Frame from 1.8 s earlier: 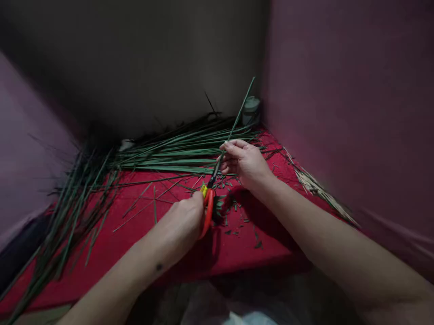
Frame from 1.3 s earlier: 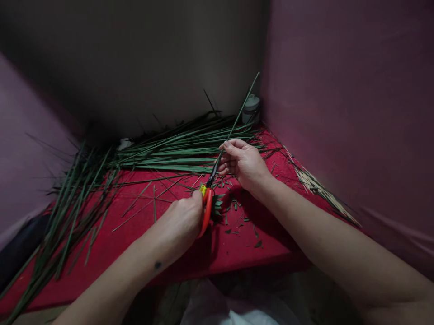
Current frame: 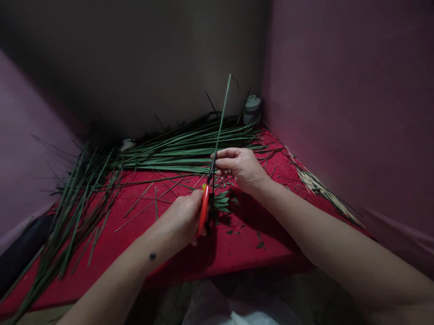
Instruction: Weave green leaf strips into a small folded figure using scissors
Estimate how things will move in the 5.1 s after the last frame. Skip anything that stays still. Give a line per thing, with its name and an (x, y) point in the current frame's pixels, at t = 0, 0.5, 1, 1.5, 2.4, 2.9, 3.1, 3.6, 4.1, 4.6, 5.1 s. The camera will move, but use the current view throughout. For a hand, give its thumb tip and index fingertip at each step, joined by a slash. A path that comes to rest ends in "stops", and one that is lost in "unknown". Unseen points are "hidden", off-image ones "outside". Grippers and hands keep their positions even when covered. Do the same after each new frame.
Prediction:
red and yellow scissors: (205, 194) (206, 193) (206, 192) (191, 179) (167, 150) (146, 154) (144, 153) (141, 146) (174, 160) (181, 163) (184, 166)
woven green leaf figure: (221, 203) (223, 205) (224, 208) (221, 209) (220, 188) (209, 161) (211, 158) (217, 154) (218, 144) stops
long thin green leaf strip: (222, 114) (217, 113) (208, 107) hidden hidden hidden hidden hidden hidden hidden hidden
left hand: (210, 206)/(209, 214) (213, 206)/(213, 212) (217, 208)/(213, 211) (205, 190)/(199, 195) (191, 158)/(184, 151) (173, 153)/(164, 150) (174, 152)/(164, 147) (184, 155)/(178, 149) (205, 177)/(195, 162) (208, 179)/(197, 164) (207, 177)/(199, 164)
right hand: (215, 163)/(213, 158) (216, 166)/(210, 155) (216, 168)/(211, 154) (215, 170)/(213, 151) (219, 162)/(220, 154) (211, 169)/(216, 163) (214, 163)/(220, 158) (225, 158)/(224, 150) (225, 150)/(229, 149) (223, 148)/(231, 143) (221, 149)/(226, 144)

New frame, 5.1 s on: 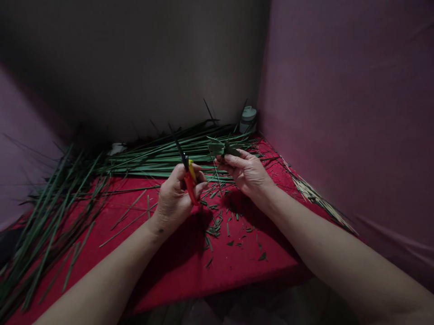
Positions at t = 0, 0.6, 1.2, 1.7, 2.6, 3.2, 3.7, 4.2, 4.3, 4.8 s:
red and yellow scissors: (188, 174) (171, 203) (148, 196) stops
woven green leaf figure: (222, 150) (227, 146) (211, 158) (213, 160) (211, 161) (210, 163) (212, 162) stops
left hand: (209, 185)/(202, 172) (168, 208)/(161, 206) (196, 187)/(196, 190) (189, 159)/(191, 160) (203, 175)/(210, 176) (203, 175)/(210, 176) (206, 173)/(210, 176) (205, 177)/(211, 176) stops
right hand: (225, 157)/(229, 153) (231, 153)/(237, 151) (216, 162)/(222, 157) (216, 166)/(216, 160) (213, 168)/(215, 161) (213, 171)/(214, 168) stops

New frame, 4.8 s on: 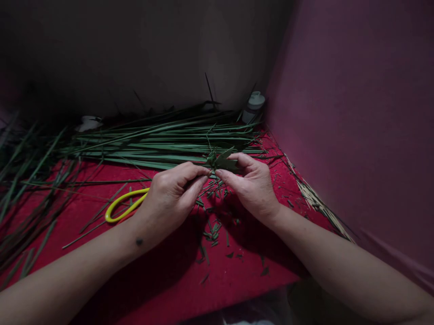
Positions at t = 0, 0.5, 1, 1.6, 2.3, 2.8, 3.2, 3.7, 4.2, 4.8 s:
woven green leaf figure: (219, 160) (219, 160) (218, 162) (218, 165) (217, 166) (219, 162) (238, 142) (225, 158) (223, 160) (219, 161)
left hand: (209, 180)/(214, 175) (206, 179)/(212, 175) (206, 177)/(211, 181) (206, 180)/(208, 177) (207, 177)/(209, 176) (209, 177)/(208, 177) (198, 179)/(200, 177) (220, 194)/(230, 187) (222, 185)/(227, 188) (216, 171)/(215, 177)
right hand: (218, 170)/(219, 165) (216, 173)/(218, 166) (216, 175)/(221, 169) (215, 175)/(218, 169) (218, 174)/(216, 170) (218, 172)/(218, 168) (238, 149)/(242, 150) (226, 161)/(232, 161) (222, 167)/(231, 168) (219, 172)/(218, 166)

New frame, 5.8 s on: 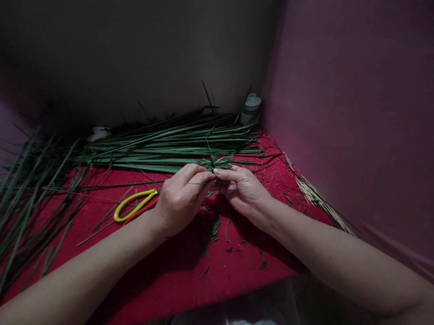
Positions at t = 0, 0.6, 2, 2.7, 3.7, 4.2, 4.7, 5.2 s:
left hand: (213, 184)/(218, 180) (210, 176)/(213, 179) (203, 162)/(203, 170) (197, 180)/(203, 173) (199, 176)/(201, 178) (202, 175)/(205, 178) (198, 178)/(203, 180) (196, 182)/(204, 186)
right hand: (215, 172)/(219, 171) (215, 173)/(216, 169) (216, 169)/(218, 165) (215, 171)/(217, 165) (213, 173)/(215, 170) (213, 174)/(214, 170) (212, 175)/(210, 168) (212, 176)/(209, 170)

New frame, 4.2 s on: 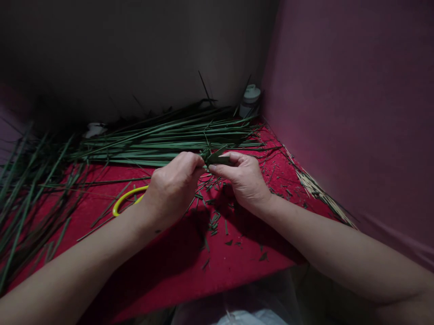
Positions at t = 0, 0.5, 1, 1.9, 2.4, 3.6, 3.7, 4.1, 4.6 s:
woven green leaf figure: (213, 158) (212, 158) (211, 159) (211, 164) stops
left hand: (199, 168)/(202, 171) (195, 172)/(200, 173) (193, 176)/(201, 180) (190, 176)/(197, 173) (188, 176)/(196, 177) (197, 173)/(193, 172) (200, 173)/(192, 171) (204, 174)/(200, 177) (206, 174)/(202, 178)
right hand: (210, 167)/(211, 163) (209, 169)/(208, 161) (209, 169)/(206, 163) (207, 173)/(208, 166) (208, 176)/(212, 173) (206, 175)/(209, 173) (206, 176)/(208, 174) (210, 171)/(214, 169) (210, 171)/(206, 169)

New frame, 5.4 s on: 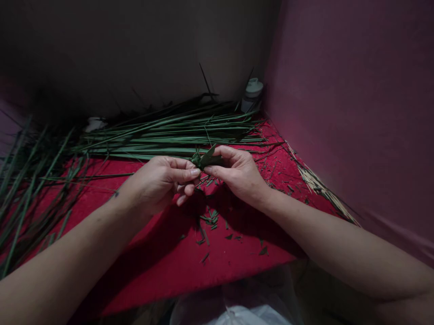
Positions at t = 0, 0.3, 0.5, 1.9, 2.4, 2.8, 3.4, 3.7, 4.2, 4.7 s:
woven green leaf figure: (205, 160) (206, 157) (206, 155) (199, 186) (202, 180) (205, 167) (207, 167) (203, 168) (196, 159) (200, 163)
left hand: (203, 174)/(196, 179) (206, 169)/(198, 178) (206, 168)/(198, 178) (202, 177)/(197, 175) (199, 165)/(192, 165) (196, 159)/(189, 163) (201, 164)/(204, 168) (205, 169)/(206, 168) (195, 161)/(195, 165) (193, 168)/(197, 169)
right hand: (204, 170)/(205, 163) (205, 166)/(203, 159) (207, 164)/(205, 154) (213, 185)/(210, 174) (213, 180)/(210, 166) (215, 169)/(212, 155) (220, 166)/(212, 153) (214, 163)/(203, 153) (207, 161)/(210, 158) (205, 168)/(205, 166)

